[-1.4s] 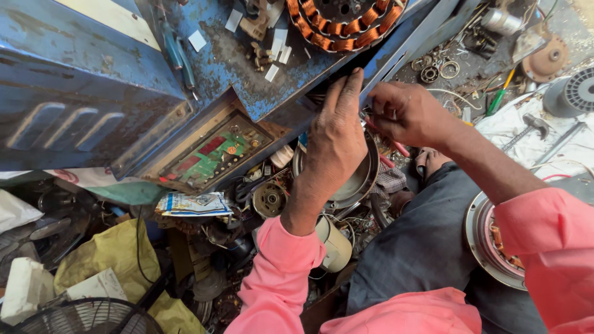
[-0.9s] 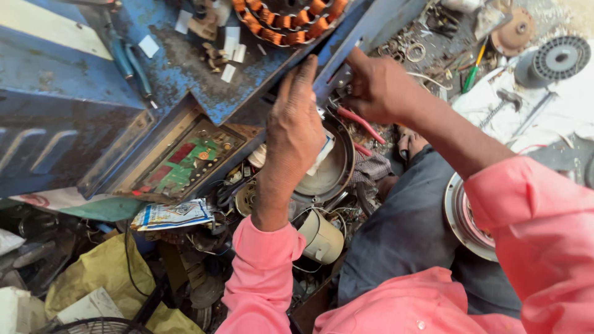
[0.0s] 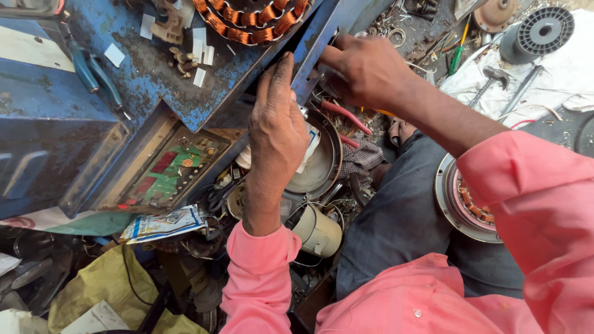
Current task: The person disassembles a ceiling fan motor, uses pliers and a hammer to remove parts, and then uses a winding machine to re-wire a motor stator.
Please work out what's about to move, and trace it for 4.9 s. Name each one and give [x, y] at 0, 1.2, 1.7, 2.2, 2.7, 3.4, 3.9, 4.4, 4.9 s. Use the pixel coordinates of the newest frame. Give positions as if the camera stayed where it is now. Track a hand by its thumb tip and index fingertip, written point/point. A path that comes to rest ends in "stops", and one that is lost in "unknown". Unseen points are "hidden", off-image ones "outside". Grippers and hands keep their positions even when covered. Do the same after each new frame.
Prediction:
blue metal cabinet door: [323, 39] [326, 42] [330, 17] outside outside outside outside [335, 27] [328, 16]
copper-wound stator with shaft and wires: [251, 14] [251, 14] [251, 14] outside [170, 128] [118, 47] [90, 40] [124, 75] [124, 75]
left hand: [289, 93]/[286, 50] [292, 91]/[290, 49] [292, 94]/[283, 50] outside [80, 110]/[90, 103] [28, 28]/[34, 35] [49, 52]/outside [301, 113]/[287, 97] [288, 123]/[281, 100]
right hand: [325, 71]/[321, 55] [319, 60]/[316, 56] [319, 72]/[315, 59] [331, 57]/[336, 42] [324, 65]/[332, 53] [333, 60]/[340, 43] [325, 68]/[321, 56] [320, 102]/[313, 81] [344, 68]/[320, 48]

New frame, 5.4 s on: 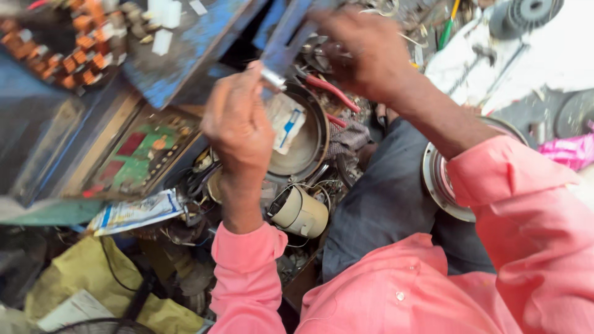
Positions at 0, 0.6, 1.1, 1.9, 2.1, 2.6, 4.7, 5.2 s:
blue metal cabinet door: [292, 32] [298, 7] [300, 3] [296, 6] [296, 14] [294, 18] stops
left hand: [254, 84]/[254, 62] [253, 75]/[256, 60] [252, 76]/[254, 60] [249, 71]/[251, 54] [257, 73]/[258, 56] [254, 76]/[257, 55] [254, 65]/[256, 43] [251, 63]/[254, 43]
right hand: [327, 58]/[313, 21] [292, 74]/[284, 42] [290, 73]/[281, 49] [331, 35]/outside [324, 31]/outside [306, 40]/outside [321, 19]/outside unknown

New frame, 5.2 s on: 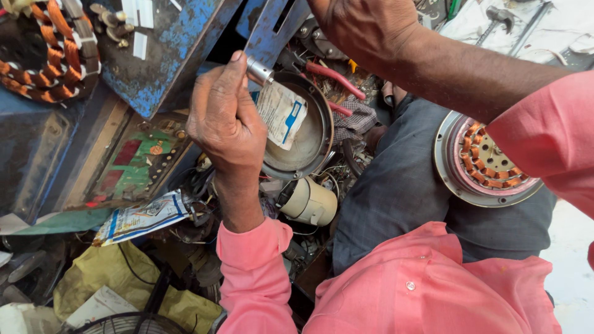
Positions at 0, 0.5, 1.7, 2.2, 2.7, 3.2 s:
blue metal cabinet door: [278, 23] [277, 30] [261, 35] [258, 38] [258, 36] [266, 32]

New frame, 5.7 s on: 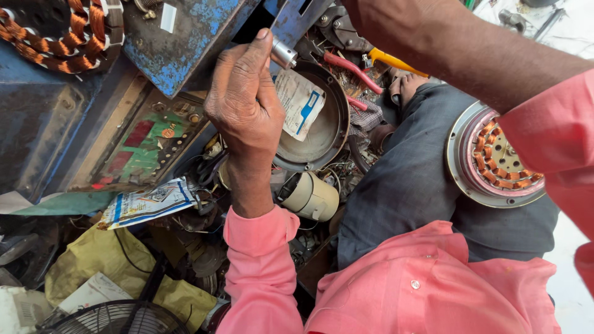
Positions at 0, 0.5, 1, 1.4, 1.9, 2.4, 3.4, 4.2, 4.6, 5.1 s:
blue metal cabinet door: [299, 17] [297, 14] [299, 14] [297, 14] [305, 10] [290, 10] outside [308, 5] [297, 6] [285, 5]
left hand: [264, 55]/[266, 33] [264, 53]/[265, 32] [266, 53]/[267, 33] [267, 55]/[268, 35] [267, 55]/[270, 32] [261, 54]/[262, 34] [263, 56]/[267, 31] [254, 56]/[252, 34] [247, 48]/[244, 29] [245, 29]/[252, 33]

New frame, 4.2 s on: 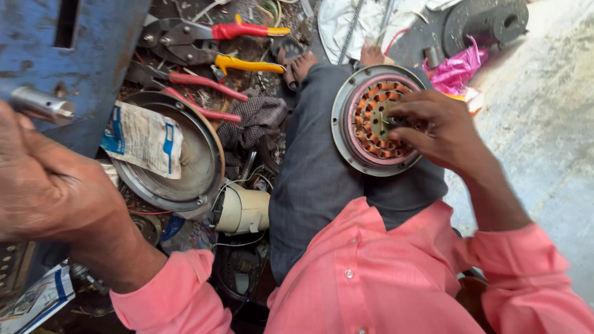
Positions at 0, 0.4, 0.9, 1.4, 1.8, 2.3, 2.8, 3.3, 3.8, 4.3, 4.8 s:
blue metal cabinet door: [72, 51] [50, 59] [39, 60] [73, 63] [59, 27] [63, 1] [64, 3] [52, 8] outside stops
left hand: [18, 135]/outside outside outside [18, 111]/[22, 112] [26, 133]/[15, 127] [59, 119]/[50, 129] [57, 102]/[48, 122] [74, 103]/[50, 118] outside unknown
right hand: [395, 129]/[398, 104] [397, 130]/[393, 114] [390, 125]/[395, 117] [393, 124]/[391, 106] [392, 132]/[388, 109] [398, 132]/[393, 114] [405, 148]/[399, 130] [416, 129]/[417, 104] [381, 106]/[384, 55] unknown

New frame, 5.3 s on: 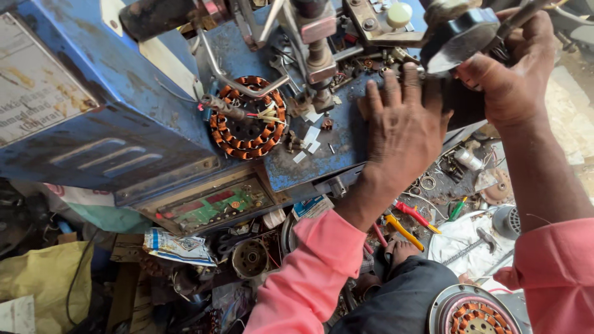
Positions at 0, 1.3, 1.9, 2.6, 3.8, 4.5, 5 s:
dark brown old stator: [497, 56] [517, 92] [506, 74] [458, 79] [452, 109] hidden hidden
small metal washer: hidden hidden hidden [388, 98] hidden hidden outside
left hand: [449, 113]/[429, 74] [394, 103]/[391, 93] [425, 120]/[402, 81] [432, 149]/[427, 111] outside outside outside
right hand: [473, 59]/[499, 23] [559, 62]/[539, 100] [537, 74]/[503, 56] [440, 98]/[465, 30] [485, 152]/[486, 113] outside outside

